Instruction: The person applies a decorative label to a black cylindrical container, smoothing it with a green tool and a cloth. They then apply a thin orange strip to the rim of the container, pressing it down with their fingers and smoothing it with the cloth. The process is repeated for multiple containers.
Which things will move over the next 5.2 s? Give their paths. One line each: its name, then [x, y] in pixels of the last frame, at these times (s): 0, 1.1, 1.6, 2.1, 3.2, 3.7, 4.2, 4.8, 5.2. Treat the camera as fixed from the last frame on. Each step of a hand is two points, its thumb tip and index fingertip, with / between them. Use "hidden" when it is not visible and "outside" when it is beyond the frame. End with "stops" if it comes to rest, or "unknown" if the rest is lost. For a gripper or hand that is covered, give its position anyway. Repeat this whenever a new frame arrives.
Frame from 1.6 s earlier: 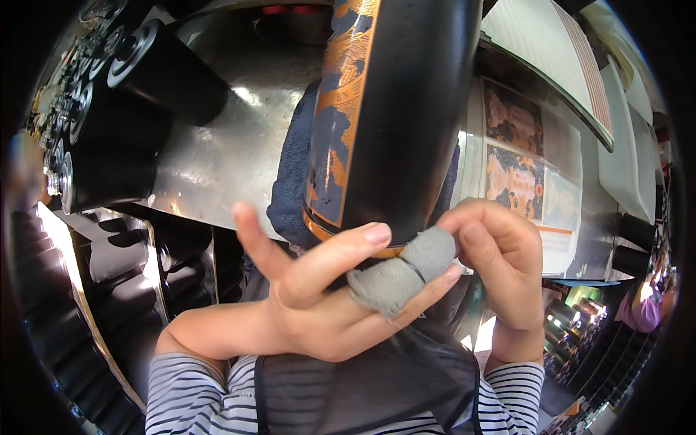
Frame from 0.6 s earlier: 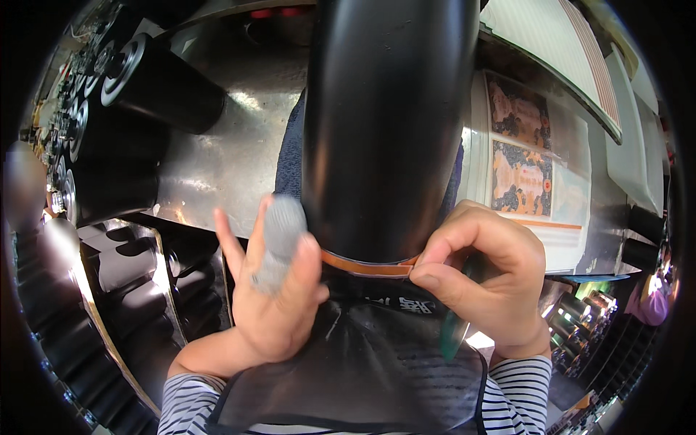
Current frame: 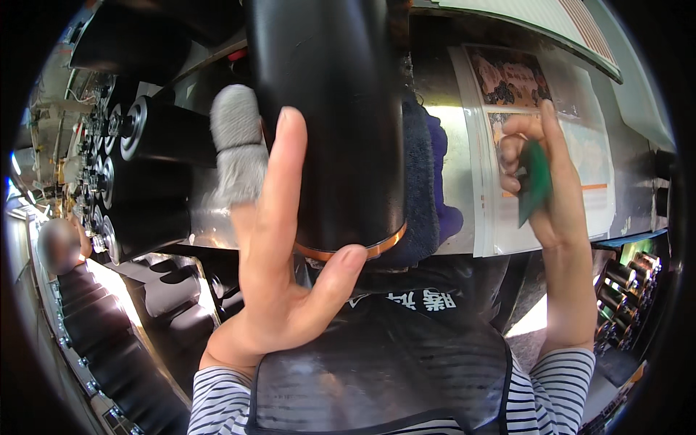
black cylindrical bottle: [334, 125] [274, 126] [470, 365] [611, 304] hidden hidden hidden hidden hidden
black cylindrical bottle: hidden hidden hidden hidden [657, 181] [257, 181] [358, 121] [379, 89] [348, 105]
green scraper: [533, 182] [455, 10] [513, 326] hidden [605, 316] [563, 254] [580, 205] [591, 146] hidden
blue and orange decorative label: [509, 76] [509, 76] [509, 76] [509, 76] [509, 76] [509, 76] [509, 76] [543, 82] [621, 126]
thin orange strip: [364, 252] [287, 210] [539, 285] [601, 302] hidden hidden hidden hidden hidden
left hand: [349, 257]/[298, 133] [181, 89]/[222, 79] [263, 236]/[360, 32] [644, 169]/[640, 153] unknown
right hand: [536, 115]/[505, 134] outside [595, 286]/[564, 234] [619, 311]/[616, 315] [615, 281]/[629, 271] [560, 206]/[568, 177] [545, 95]/[544, 73] [591, 94]/[586, 76] [652, 116]/[649, 112]

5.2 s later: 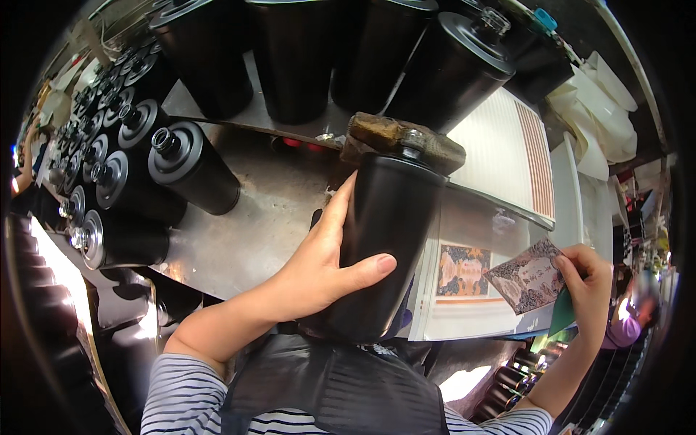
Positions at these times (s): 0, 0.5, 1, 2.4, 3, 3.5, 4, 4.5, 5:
black cylindrical bottle: [383, 241] [369, 275] [378, 253] [378, 253] [395, 238] [382, 267] [386, 272] [366, 262] [363, 252]
green scraper: [562, 311] [559, 352] [468, 288] [421, 337] hidden hidden hidden [390, 212] [335, 273]
blue and orange decorative label: [527, 276] [519, 318] [390, 269] [381, 243] [398, 244] [392, 257] [394, 258] [382, 269] [391, 237]
left hand: [394, 260]/[372, 178] [384, 238]/[436, 225] [362, 250]/[363, 211] [334, 297]/[319, 263] [383, 255]/[367, 163] [384, 256]/[386, 164] [344, 325]/[356, 199] [368, 325]/[348, 234] [279, 259]/[287, 215]
right hand: [560, 264]/[559, 261] [552, 298]/[558, 293] [418, 220]/[424, 225] [410, 285]/[413, 279] [416, 278]/[446, 188] [428, 279]/[460, 185] [401, 305]/[445, 216] [440, 220]/[418, 180] [350, 298]/[329, 262]

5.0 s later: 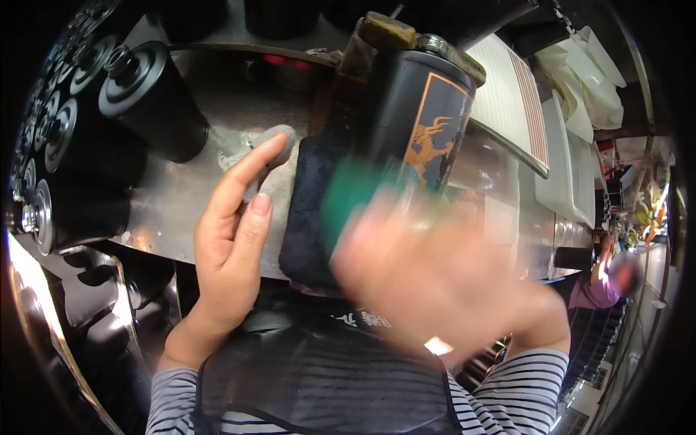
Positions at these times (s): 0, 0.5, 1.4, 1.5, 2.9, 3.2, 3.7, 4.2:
black cylindrical bottle: [397, 169] [397, 169] [406, 176] [406, 175] [378, 169] [375, 167] [390, 173] [378, 177]
green scraper: [357, 201] [454, 54] [477, 79] [455, 110] [412, 318] [393, 320] [495, 101] [381, 231]
blue and orange decorative label: [437, 147] [437, 147] [416, 175] [418, 175] [385, 169] [381, 169] [402, 172] [422, 170]
left hand: [267, 196]/[276, 139] [293, 250]/[300, 171] [357, 270]/[322, 157] [355, 270]/[323, 158] [334, 265]/[319, 179] [332, 255]/[323, 169] [346, 269]/[332, 162] [344, 293]/[324, 182]
right hand: [376, 239]/[352, 183] [420, 173]/[412, 137] [448, 205]/[453, 170] [446, 222]/[458, 189] [436, 276]/[444, 276] [437, 261]/[445, 259] [431, 218]/[422, 199] [433, 193]/[426, 174]

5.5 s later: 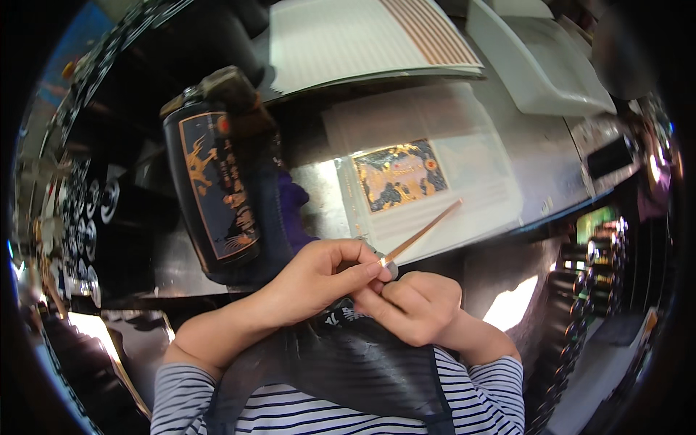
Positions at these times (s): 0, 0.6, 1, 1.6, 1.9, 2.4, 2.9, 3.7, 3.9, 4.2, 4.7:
black cylindrical bottle: [215, 190] [215, 190] [215, 190] [215, 190] [215, 190] [215, 190] [215, 190] [218, 175] [214, 171] [212, 176] [210, 171]
green scraper: hidden [353, 252] [247, 140] [241, 133] [241, 130] [236, 129] [243, 133] [251, 122] [261, 122] [262, 131] [272, 135]
blue and orange decorative label: [220, 185] [220, 185] [220, 185] [220, 185] [220, 185] [220, 185] [220, 185] [215, 176] [215, 174] [213, 171] [209, 164]
thin orange strip: [419, 234] [250, 216] [194, 122] [199, 125] [200, 125] [217, 130] [209, 126] [214, 131] [223, 122] [217, 123] [216, 115]
left hand: [373, 269]/[381, 276] [232, 233]/[239, 227] [176, 139]/[174, 145] [181, 135]/[176, 142] [181, 135]/[176, 144] [177, 129]/[175, 121] [180, 127]/[182, 107] [218, 181]/[212, 128] [234, 182]/[206, 116] [214, 194]/[181, 132] [219, 190]/[177, 125]
right hand: [376, 300]/[365, 289] [292, 210]/[292, 200] [219, 112]/[233, 111] [220, 114]/[234, 111] [220, 114]/[234, 111] [216, 116]/[233, 109] [221, 118]/[243, 111] [229, 73]/[246, 101] [235, 80]/[248, 99] [237, 106]/[248, 105] [241, 100]/[254, 102]

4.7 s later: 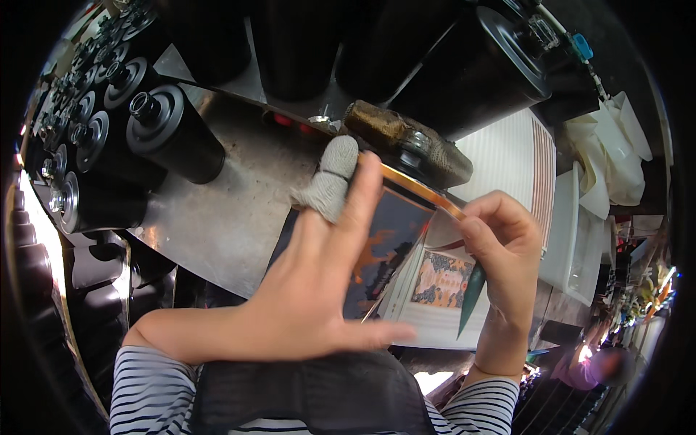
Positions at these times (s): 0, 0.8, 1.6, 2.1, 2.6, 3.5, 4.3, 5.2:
black cylindrical bottle: [375, 250] [365, 247] [362, 248] [365, 255] [360, 253] [362, 255] [365, 264] [375, 257]
green scraper: [472, 294] [467, 297] [470, 297] [477, 294] [475, 292] [464, 291] [440, 291] hidden
blue and orange decorative label: [386, 250] [362, 249] [339, 230] hidden hidden hidden hidden hidden
thin orange strip: [415, 187] [405, 183] [406, 183] [446, 203] [400, 181] [404, 182] [382, 181] [394, 191]
left hand: [394, 299]/[372, 157] [391, 289]/[342, 153] [375, 268]/[344, 149] [398, 282]/[427, 179] [367, 260]/[435, 222] [392, 254]/[445, 199] [370, 251]/[438, 215] [381, 184]/[377, 171]
right hand: [459, 216]/[460, 221] [461, 213]/[467, 220] [461, 215]/[466, 220] [477, 215]/[469, 218] [475, 212]/[470, 220] [463, 209]/[458, 211] [437, 210]/[437, 213] [401, 257]/[431, 201]

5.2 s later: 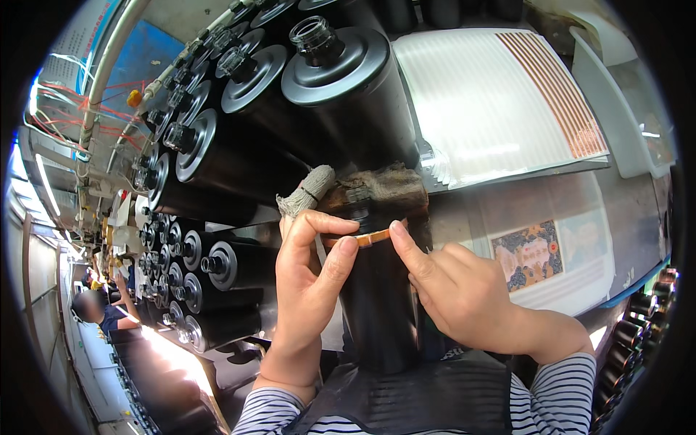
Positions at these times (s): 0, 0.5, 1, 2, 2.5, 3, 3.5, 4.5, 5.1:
black cylindrical bottle: [376, 296] [376, 296] [376, 296] [376, 296] [370, 306] [383, 318] [387, 276] [381, 282] [380, 284]
green scraper: hidden hidden hidden hidden [440, 356] [526, 235] [421, 242] stops
blue and orange decorative label: hidden hidden hidden hidden hidden hidden [390, 277] [346, 250] hidden
thin orange strip: [372, 237] [366, 239] [370, 240] [376, 240] [360, 232] [347, 231] [362, 202] [356, 207] [359, 210]
left hand: [353, 241]/[350, 231] [346, 232]/[342, 229] [352, 245]/[352, 231] [370, 240]/[358, 236] [374, 289]/[332, 230] [402, 297]/[411, 253] [394, 340]/[341, 284] [403, 343]/[345, 290] [404, 351]/[341, 292]
right hand: [427, 276]/[401, 228] [426, 277]/[400, 227] [428, 279]/[399, 227] [425, 278]/[399, 230] [412, 307]/[412, 238] [508, 209]/[496, 192] [423, 218]/[423, 181] [428, 214]/[428, 186] [433, 216]/[434, 188]

